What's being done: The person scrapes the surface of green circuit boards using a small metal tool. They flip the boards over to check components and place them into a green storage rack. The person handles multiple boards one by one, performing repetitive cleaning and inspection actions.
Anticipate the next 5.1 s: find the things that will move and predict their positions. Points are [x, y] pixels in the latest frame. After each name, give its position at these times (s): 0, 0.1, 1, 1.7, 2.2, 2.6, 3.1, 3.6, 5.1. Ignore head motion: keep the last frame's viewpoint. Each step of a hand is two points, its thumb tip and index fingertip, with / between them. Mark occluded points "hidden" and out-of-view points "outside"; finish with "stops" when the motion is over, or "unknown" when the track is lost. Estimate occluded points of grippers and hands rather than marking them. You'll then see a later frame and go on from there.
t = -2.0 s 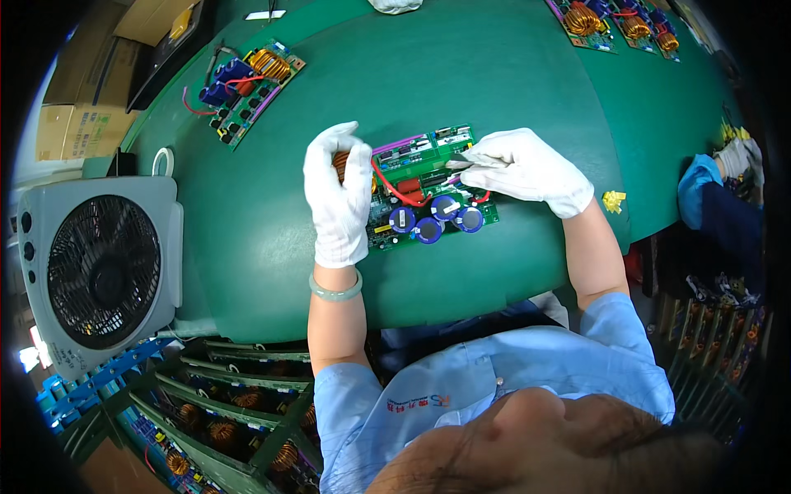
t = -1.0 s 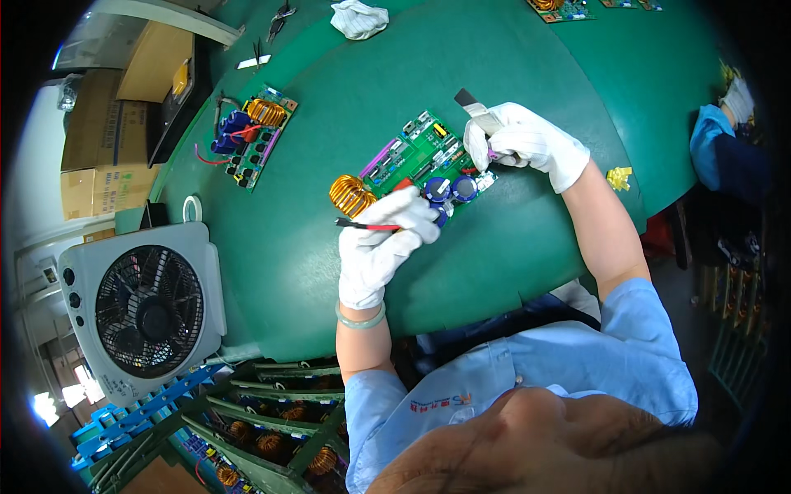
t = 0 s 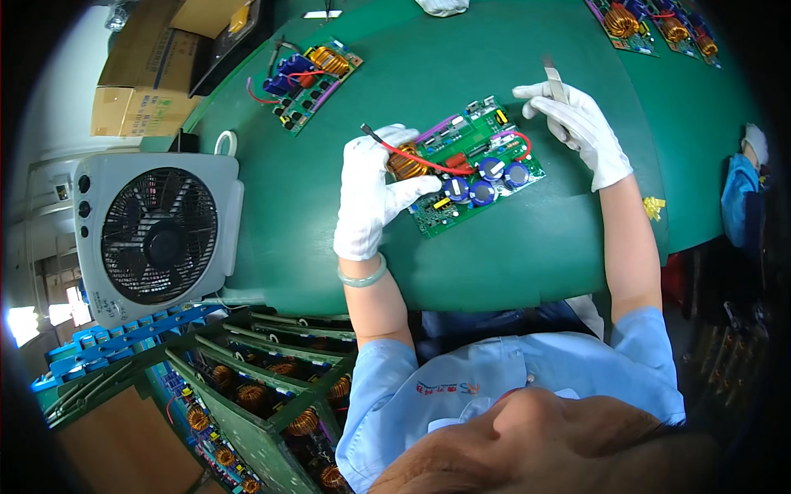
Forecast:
green circuit board with copper coil and blue capacitors: [465, 167] [465, 166] [480, 184] [508, 232] [509, 235] [508, 229] [509, 230] [501, 227] [488, 218]
small metal scraper blade: [555, 82] [551, 82] [546, 91] [496, 143] [493, 150] [499, 141] [512, 146] [528, 140] [506, 156]
left hand: [435, 181]/[414, 132] [439, 186]/[410, 132] [448, 188]/[425, 143] [480, 214]/[465, 166] [484, 217]/[464, 167] [485, 214]/[461, 165] [472, 216]/[462, 167] [459, 215]/[454, 168] [454, 190]/[443, 159]
right hand: [539, 99]/[522, 93] [536, 102]/[520, 96] [525, 113]/[520, 109] [493, 182]/[516, 158] [491, 180]/[519, 162] [491, 163]/[517, 156] [517, 170]/[541, 159] [533, 170]/[551, 158] [521, 191]/[532, 173]

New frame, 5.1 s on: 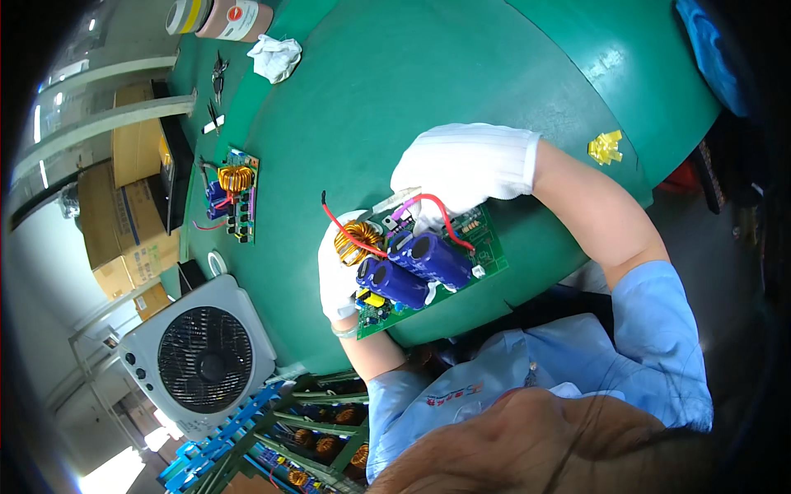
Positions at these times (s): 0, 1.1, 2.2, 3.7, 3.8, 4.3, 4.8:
green circuit board with copper coil and blue capacitors: [414, 262] [405, 250] [390, 195] [398, 189] [390, 190] [340, 182] [333, 194]
small metal scraper blade: [393, 201] [405, 160] [373, 90] [389, 20] [400, 2] [371, 71] [365, 83]
left hand: [375, 248]/[361, 214] [363, 238]/[360, 213] [323, 222]/[327, 209] [383, 209]/[363, 191] [378, 213]/[354, 198] [312, 228]/[326, 197] [310, 231]/[324, 198]
right hand: [424, 230]/[435, 197] [427, 192]/[437, 170] [387, 112]/[386, 89] [390, 47]/[397, 36] [398, 31]/[405, 22] [370, 83]/[374, 90] [359, 97]/[374, 102]

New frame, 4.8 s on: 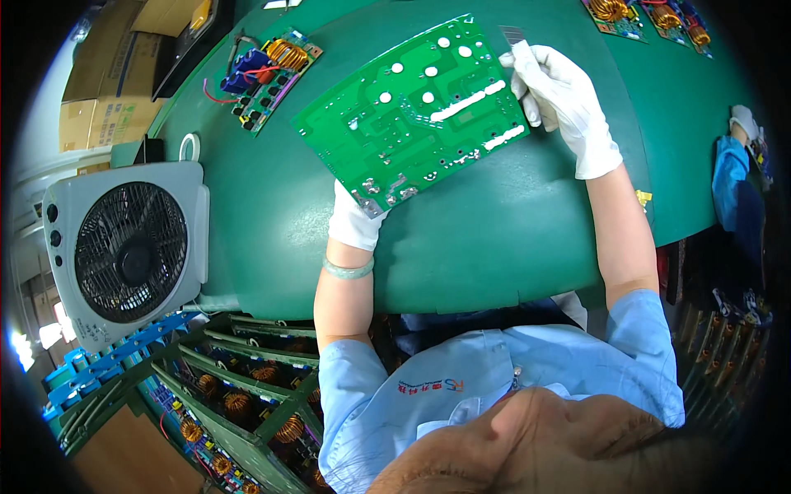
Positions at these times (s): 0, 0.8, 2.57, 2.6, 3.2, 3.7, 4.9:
green circuit board with copper coil and blue capacitors: [414, 114] [424, 120] [424, 132] stops
small metal scraper blade: [518, 46] [535, 38] [508, 42] [502, 52] [489, 88] [489, 89] [497, 78]
right hand: [515, 51]/[504, 64] [534, 50]/[515, 54] [527, 65]/[525, 44] [524, 71]/[520, 48] [509, 102]/[519, 85] [507, 99]/[516, 92] [513, 98]/[516, 86]

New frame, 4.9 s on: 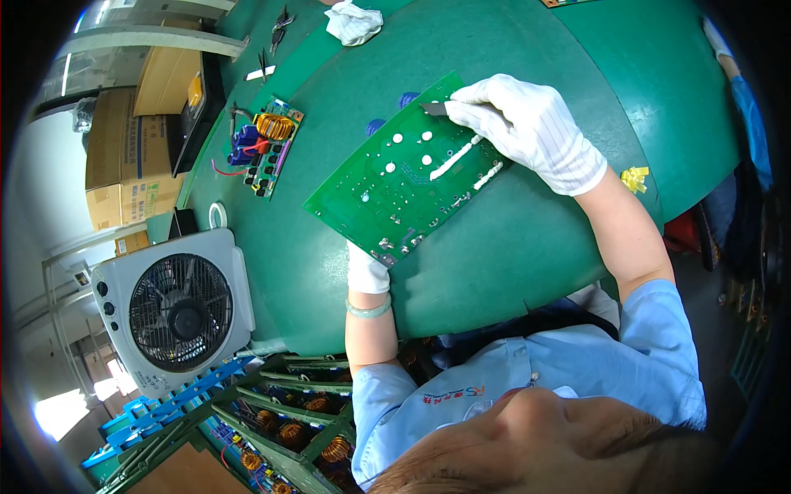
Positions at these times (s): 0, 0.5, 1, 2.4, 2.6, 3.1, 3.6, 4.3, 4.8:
small metal scraper blade: [440, 109] [438, 117] [437, 114] [488, 62] [505, 48] [493, 50] [490, 53] [487, 56] [482, 55]
right hand: [460, 123]/[462, 109] [464, 127]/[460, 118] [461, 130]/[462, 117] [473, 76]/[480, 48] [481, 61]/[480, 57] [478, 63]/[467, 73] [476, 67]/[467, 75] [471, 74]/[465, 80] [470, 71]/[463, 86]

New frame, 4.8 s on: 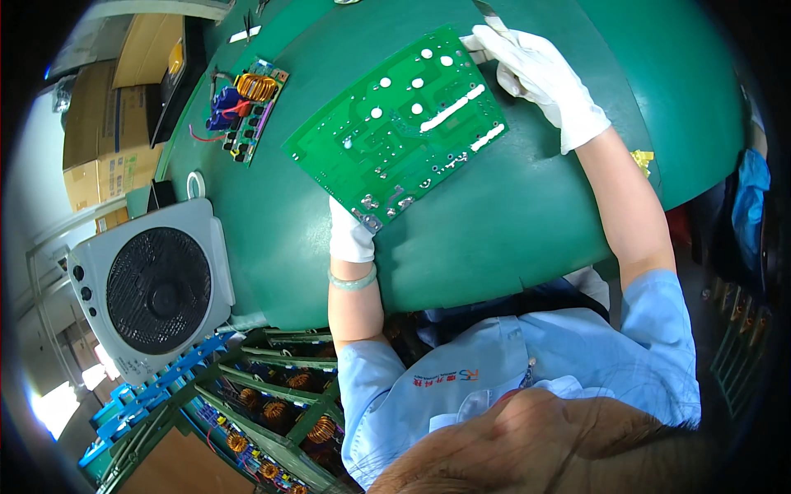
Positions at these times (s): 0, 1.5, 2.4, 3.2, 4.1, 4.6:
green circuit board with copper coil and blue capacitors: [395, 128] [390, 124] [390, 121] [292, 429] outside outside
small metal scraper blade: [491, 17] [501, 19] [498, 22] [479, 1] stops
left hand: [344, 157]/[375, 137] [337, 162]/[359, 141] [352, 161]/[372, 146] [287, 462]/[300, 453] outside [394, 281]/[375, 271]
right hand: [478, 31]/[466, 48] [485, 33]/[478, 37] [483, 35]/[474, 33] [472, 12]/[470, 7] [476, 2]/outside [478, 7]/outside

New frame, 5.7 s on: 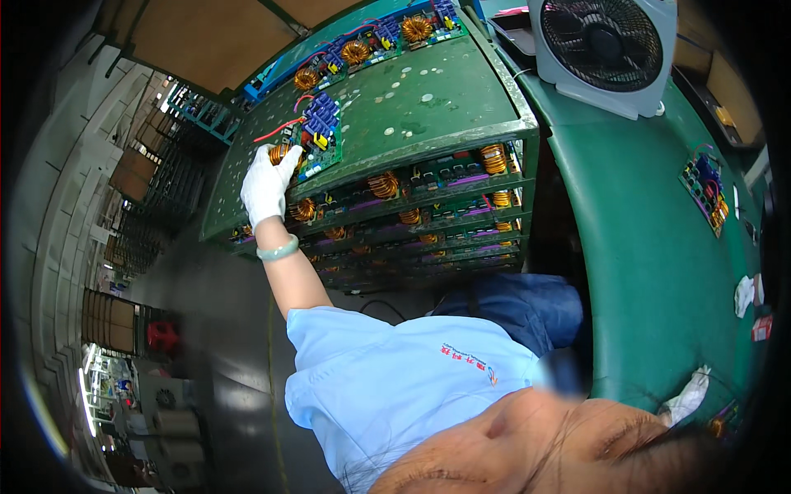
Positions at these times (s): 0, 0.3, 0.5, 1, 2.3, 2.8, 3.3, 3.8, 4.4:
green circuit board with copper coil and blue capacitors: [303, 140] [298, 140] [314, 113] [342, 87] [358, 91] stops
small metal scraper blade: hidden hidden hidden hidden [426, 110] [403, 123] [386, 131] [385, 137] [655, 176]
left hand: [298, 150]/[270, 152] [296, 157]/[271, 154] [313, 131]/[283, 125] [314, 129]/[314, 117] [336, 125]/[333, 92] stops
right hand: [702, 371]/[705, 367] [700, 366]/[704, 362] [703, 373]/[706, 371] [701, 373]/[705, 368] [449, 95]/[413, 70] [424, 108]/[401, 80] [399, 120]/[382, 86] [401, 125]/[383, 93] [644, 156]/[644, 125]

